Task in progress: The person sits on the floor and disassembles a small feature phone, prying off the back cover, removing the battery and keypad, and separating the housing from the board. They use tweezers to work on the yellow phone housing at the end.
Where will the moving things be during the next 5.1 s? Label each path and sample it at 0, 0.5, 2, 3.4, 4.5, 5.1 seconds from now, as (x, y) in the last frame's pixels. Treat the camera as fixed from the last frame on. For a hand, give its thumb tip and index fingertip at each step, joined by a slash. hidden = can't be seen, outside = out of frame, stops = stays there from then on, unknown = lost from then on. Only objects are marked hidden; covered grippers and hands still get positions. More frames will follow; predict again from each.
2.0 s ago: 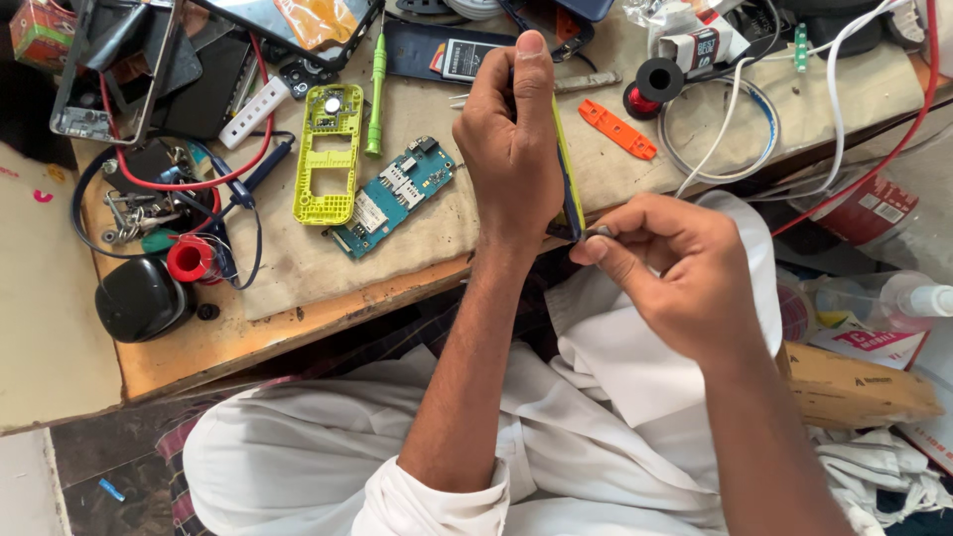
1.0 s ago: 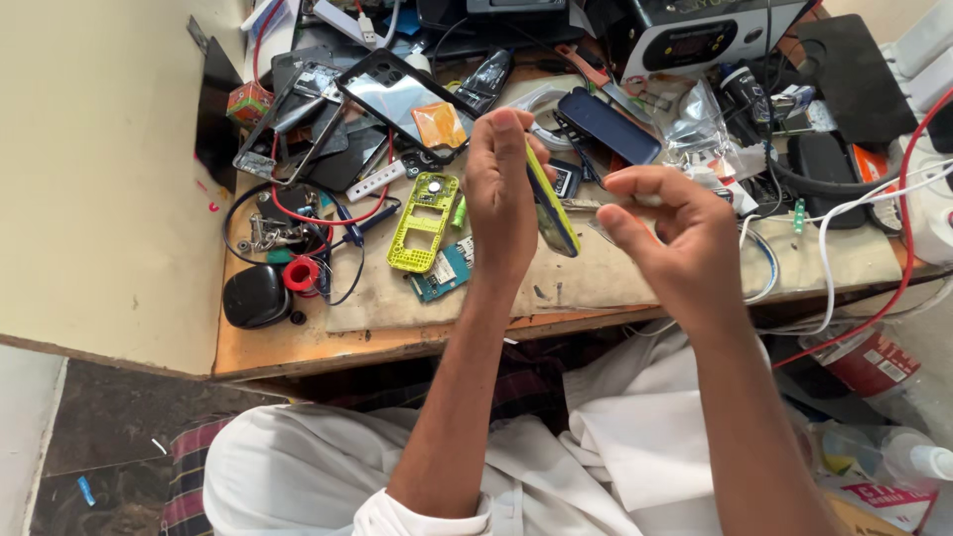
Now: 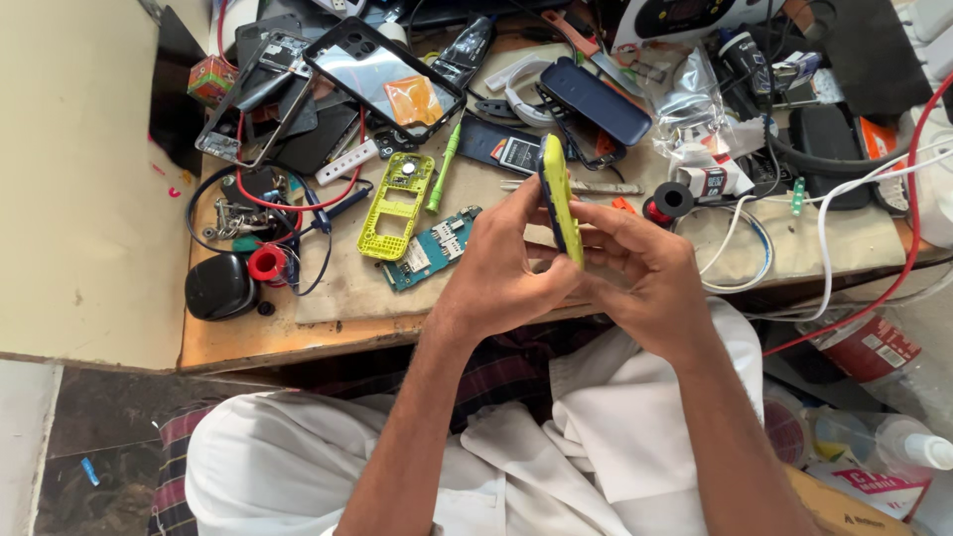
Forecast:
dark blue phone front housing with keypad: (551, 201) (553, 194) (559, 195) (517, 204) (404, 265) (474, 318)
yellow phone inner housing: (563, 198) (565, 191) (568, 194) (536, 190) (507, 94) (468, 93)
left hand: (570, 251)/(573, 196) (581, 251)/(572, 199) (584, 236)/(566, 206) (528, 219)/(540, 206) (399, 240)/(423, 223) (471, 292)/(491, 268)
right hand: (569, 278)/(574, 205) (573, 272)/(575, 197) (533, 278)/(572, 176) (576, 228)/(547, 190) (566, 77)/(551, 76) (569, 205)/(556, 184)

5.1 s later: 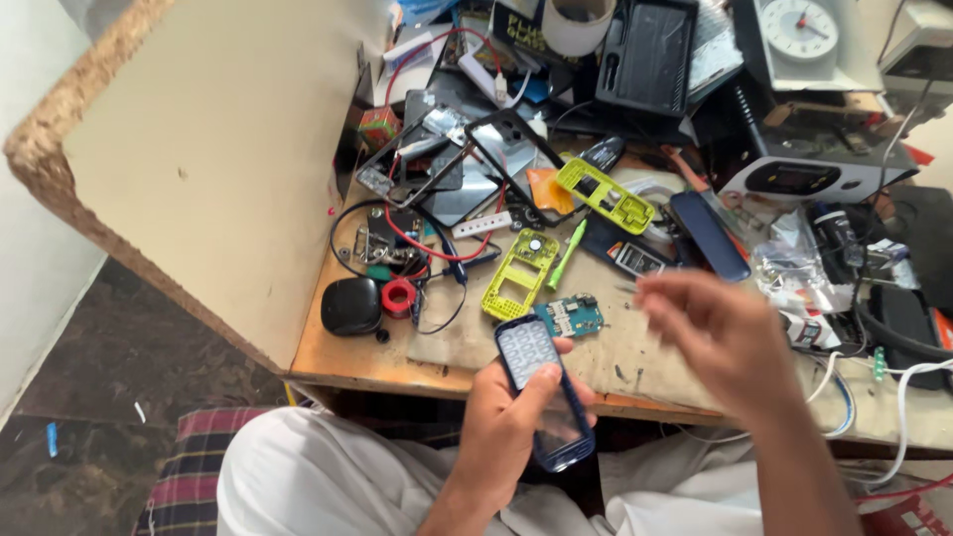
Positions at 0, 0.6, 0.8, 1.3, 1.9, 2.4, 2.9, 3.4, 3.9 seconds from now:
dark blue phone front housing with keypad: (543, 392) (579, 407) (585, 402) (582, 414) (590, 416) (602, 423) (603, 441) (508, 402) (582, 340)
left hand: (548, 366)/(567, 348) (559, 366)/(565, 348) (558, 363)/(559, 350) (551, 385)/(566, 377) (561, 415)/(572, 385) (565, 431)/(574, 396) (578, 425)/(573, 411) (488, 389)/(483, 372) (577, 350)/(558, 332)
right hand: (653, 309)/(643, 287) (635, 420)/(622, 395) (610, 446)/(617, 382) (615, 453)/(612, 375) (630, 452)/(621, 379) (666, 426)/(659, 397) (670, 454)/(663, 425) (631, 399)/(628, 353) (603, 315)/(593, 295)

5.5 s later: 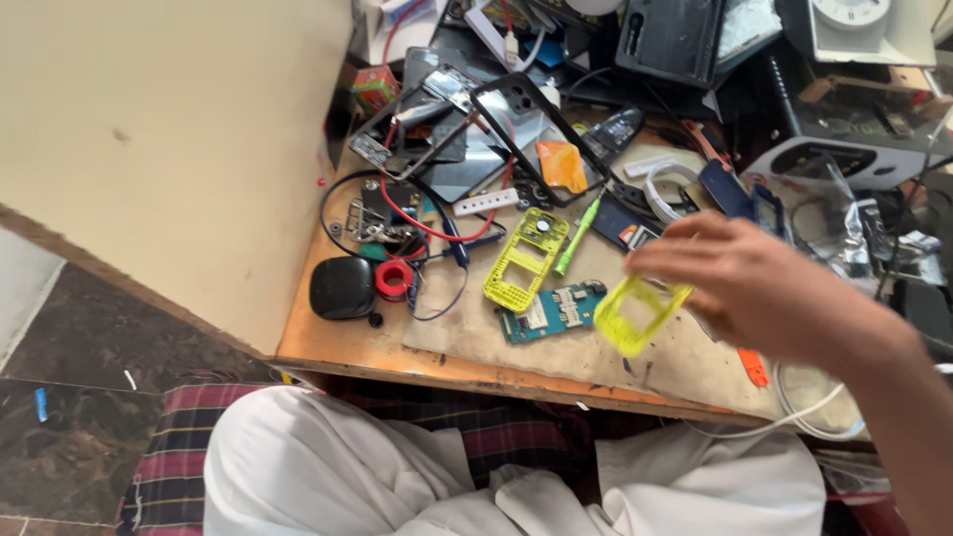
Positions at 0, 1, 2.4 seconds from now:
yellow phone inner housing: (648, 302) (652, 334) (652, 334)
yellow phone housing with round speaker: (526, 259) (529, 244) (605, 407)
metal tweezers: hidden (672, 289) (694, 406)
right hand: (676, 305)/(625, 261) (693, 314)/(689, 291) (687, 417)/(689, 385)

